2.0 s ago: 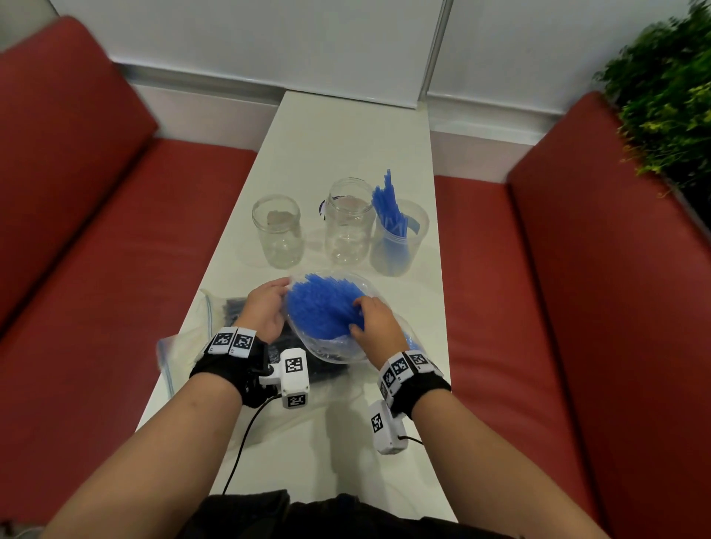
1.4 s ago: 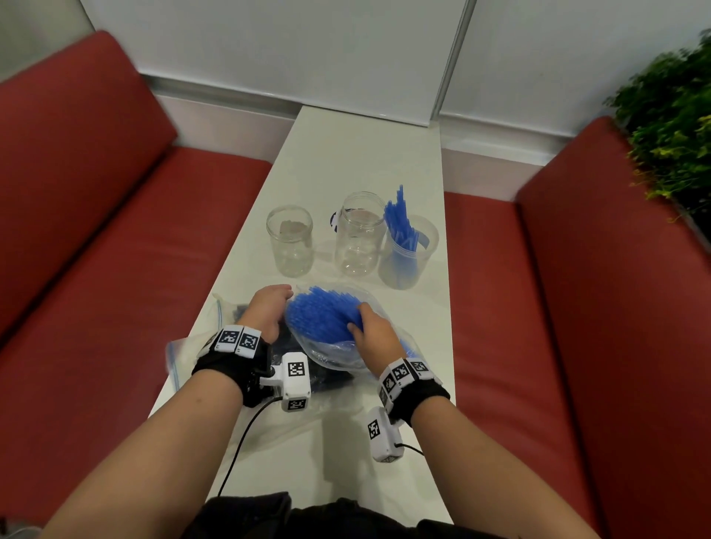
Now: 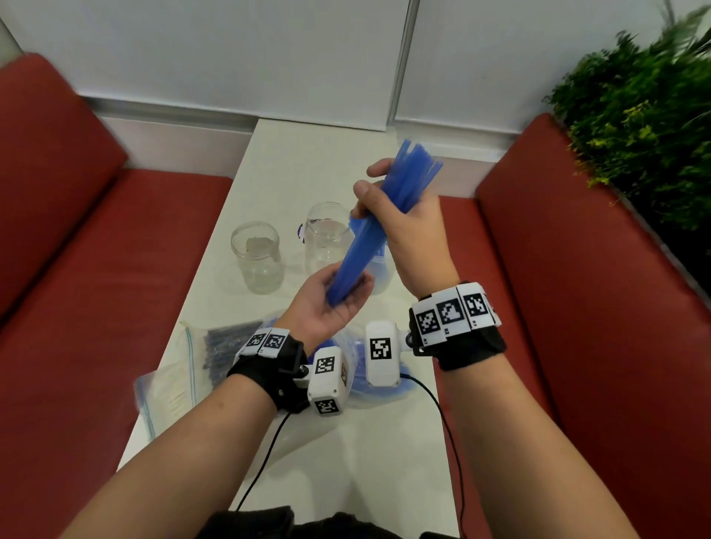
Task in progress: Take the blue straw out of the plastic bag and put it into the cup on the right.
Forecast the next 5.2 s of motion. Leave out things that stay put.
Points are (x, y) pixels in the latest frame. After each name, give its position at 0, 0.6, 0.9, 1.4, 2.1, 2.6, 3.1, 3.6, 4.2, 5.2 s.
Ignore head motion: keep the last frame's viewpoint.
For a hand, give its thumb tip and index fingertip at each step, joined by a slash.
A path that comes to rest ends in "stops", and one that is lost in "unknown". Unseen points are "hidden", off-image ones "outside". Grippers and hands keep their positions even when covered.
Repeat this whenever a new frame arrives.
clear plastic bag of blue straws: (353, 367) (353, 367) (353, 367) (343, 358) (341, 360) (321, 365) (354, 366) stops
bunch of blue straws: (378, 226) (389, 223) (427, 133) (386, 232) hidden hidden hidden hidden hidden hidden
bunch of blue straws: hidden hidden hidden hidden hidden hidden (317, 283) (392, 168) (362, 216) (436, 130)
left hand: (349, 267)/(363, 271) (356, 284)/(371, 296) (338, 271)/(345, 287) (317, 363)/(332, 341) (315, 336)/(319, 330) (300, 332)/(302, 326) (297, 217)/(306, 223) (310, 274)/(340, 293) (346, 258)/(353, 264) (327, 277)/(324, 295)
right hand: (363, 185)/(374, 174) (368, 194)/(373, 221) (408, 116)/(407, 135) (375, 224)/(378, 226) (369, 211)/(375, 207) (318, 347)/(299, 312) (299, 292)/(310, 305) (365, 131)/(371, 165) (323, 228)/(340, 253) (416, 129)/(417, 138)

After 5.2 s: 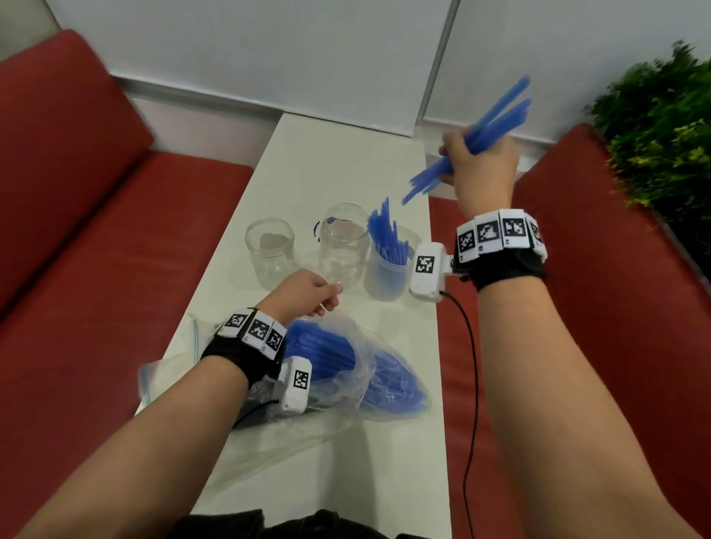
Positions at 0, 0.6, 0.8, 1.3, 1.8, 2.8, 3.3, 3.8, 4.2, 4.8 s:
clear plastic bag of blue straws: (355, 369) (354, 363) (354, 362) (349, 369) (344, 419) (344, 419) (344, 419) (351, 361) (358, 359) (350, 366)
bunch of blue straws: (471, 140) (415, 234) hidden hidden hidden hidden hidden hidden hidden hidden
bunch of blue straws: hidden hidden hidden hidden (333, 306) (385, 239) (397, 223) (425, 218) hidden hidden
left hand: (340, 285)/(335, 303) (326, 346)/(343, 338) (322, 337)/(325, 338) (320, 346)/(323, 335) (346, 314)/(351, 266) (353, 273)/(357, 291) (329, 271)/(344, 287) (335, 345)/(339, 336) (327, 345)/(335, 336) (314, 335)/(314, 331)
right hand: (450, 138)/(450, 147) (401, 231)/(404, 239) (402, 219)/(411, 214) (379, 235)/(376, 233) (312, 320)/(318, 323) (345, 226)/(362, 247) (374, 222)/(379, 223) (415, 213)/(420, 212) (404, 217)/(417, 206) (374, 241)/(365, 226)

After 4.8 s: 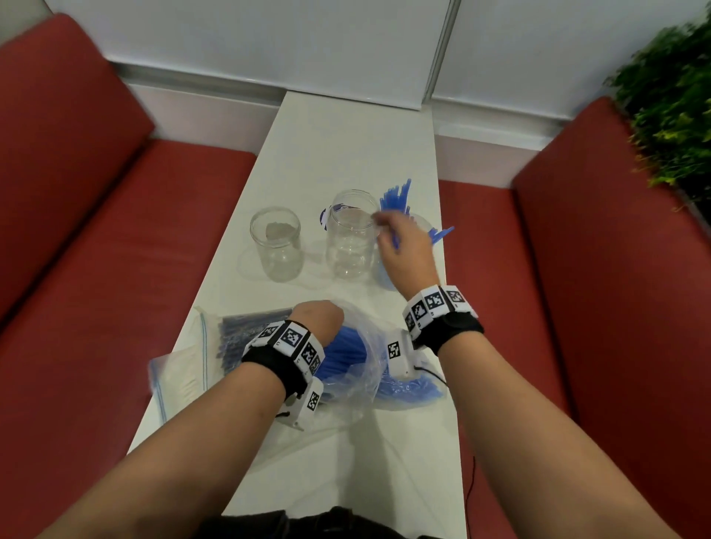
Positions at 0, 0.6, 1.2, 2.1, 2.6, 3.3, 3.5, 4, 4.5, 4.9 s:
clear plastic bag of blue straws: (361, 360) (376, 379) (376, 379) (376, 379) (372, 365) (372, 352) (372, 352) (366, 359) (379, 436) (379, 436)
bunch of blue straws: hidden (354, 291) (408, 192) (393, 262) (464, 158) hidden hidden hidden hidden hidden
bunch of blue straws: hidden hidden hidden hidden hidden hidden hidden hidden (346, 313) (361, 301)
left hand: (323, 327)/(323, 324) (396, 238)/(385, 212) (375, 258)/(399, 266) (362, 299)/(367, 308) (346, 323)/(341, 334) (343, 336)/(345, 329) (337, 324)/(338, 329) (337, 331)/(333, 327) (331, 302)/(327, 295) (423, 213)/(416, 238)
right hand: (384, 230)/(374, 214) (326, 285)/(337, 298) (368, 178)/(383, 200) (378, 264)/(380, 262) (452, 151)/(453, 160) (414, 185)/(437, 178) (402, 198)/(422, 182) (410, 214)/(410, 191) (331, 325)/(329, 313) (327, 274)/(346, 292)

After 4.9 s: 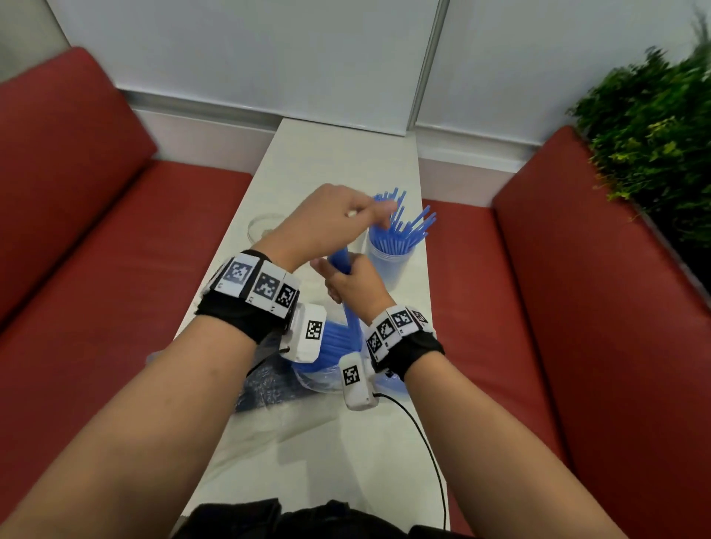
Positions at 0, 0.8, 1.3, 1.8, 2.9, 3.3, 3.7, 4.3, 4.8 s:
clear plastic bag of blue straws: (339, 356) (339, 356) (339, 356) (360, 333) (364, 334) (354, 348) stops
bunch of blue straws: (345, 280) (397, 202) (371, 246) (444, 158) hidden hidden hidden hidden hidden
bunch of blue straws: hidden hidden hidden hidden hidden hidden (347, 295) (375, 249) (385, 193)
left hand: (394, 199)/(391, 223) (365, 243)/(383, 253) (348, 277)/(346, 293) (338, 309)/(335, 317) (335, 316)/(333, 318) (331, 318)/(324, 316) (383, 273)/(347, 273) (338, 164)/(359, 175) (361, 252)/(388, 261)
right hand: (316, 261)/(333, 276) (360, 178)/(385, 202) (360, 236)/(362, 238) (437, 148)/(436, 150) (365, 202)/(384, 179) (349, 336)/(331, 308) (329, 304)/(334, 314) (343, 230)/(363, 248) (349, 176)/(365, 192)

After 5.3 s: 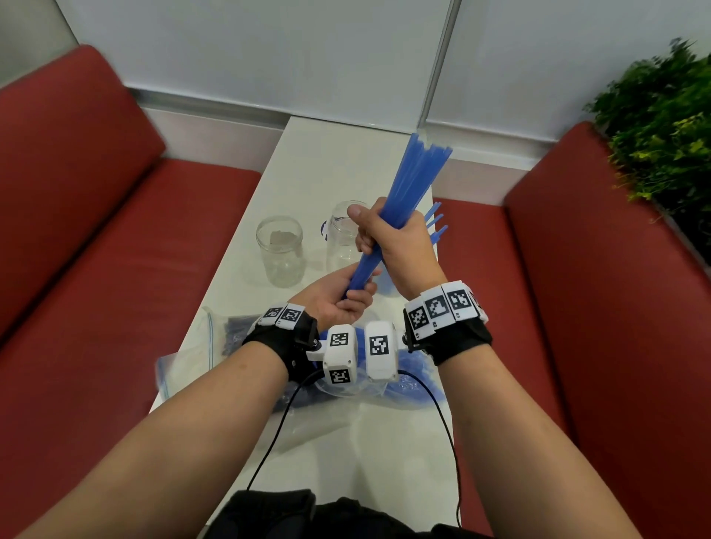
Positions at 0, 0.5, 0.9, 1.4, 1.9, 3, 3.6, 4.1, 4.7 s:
clear plastic bag of blue straws: (364, 369) (364, 369) (364, 369) (379, 344) (377, 342) (369, 374) stops
bunch of blue straws: (393, 216) (384, 243) (427, 175) (421, 205) hidden hidden hidden hidden hidden
bunch of blue straws: hidden hidden hidden hidden hidden (355, 306) (376, 267) (400, 188) (408, 211)
left hand: (377, 271)/(373, 281) (356, 274)/(355, 283) (351, 259)/(367, 279) (356, 351)/(358, 327) (346, 328)/(347, 327) (332, 283)/(329, 288) (377, 155)/(390, 168) (376, 246)/(396, 247) (377, 263)/(383, 271)
right hand: (353, 210)/(378, 232) (358, 239)/(368, 243) (409, 175)/(413, 171) (410, 202)/(417, 203) (403, 194)/(421, 180) (338, 325)/(341, 298) (343, 252)/(360, 268) (357, 182)/(374, 202) (373, 203)/(387, 219)

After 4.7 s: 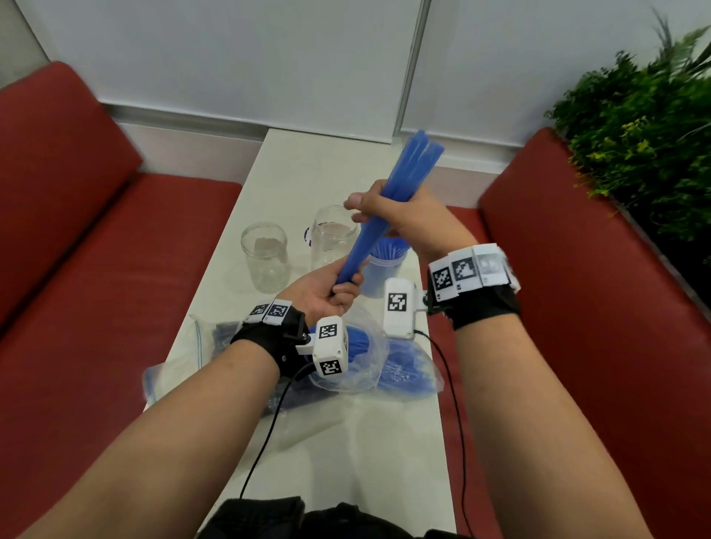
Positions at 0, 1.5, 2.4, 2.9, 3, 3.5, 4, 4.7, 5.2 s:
clear plastic bag of blue straws: (371, 356) (371, 349) (356, 349) (375, 357) (375, 357) (375, 357) (375, 357) (375, 357) (377, 347)
bunch of blue straws: hidden hidden hidden (358, 277) (357, 282) (402, 179) (398, 174) (389, 190) (422, 183)
left hand: (360, 261)/(366, 268) (342, 337)/(348, 337) (330, 299)/(326, 303) (408, 229)/(372, 238) (414, 225)/(379, 240) (354, 237)/(377, 266) (375, 237)/(375, 247) (341, 252)/(354, 271) (350, 317)/(349, 321)
right hand: (353, 200)/(367, 215) (381, 202)/(388, 181) (355, 301)/(333, 283) (328, 282)/(346, 302) (334, 271)/(344, 283) (366, 154)/(397, 183) (352, 176)/(381, 198) (388, 178)/(389, 177) (414, 182)/(413, 183)

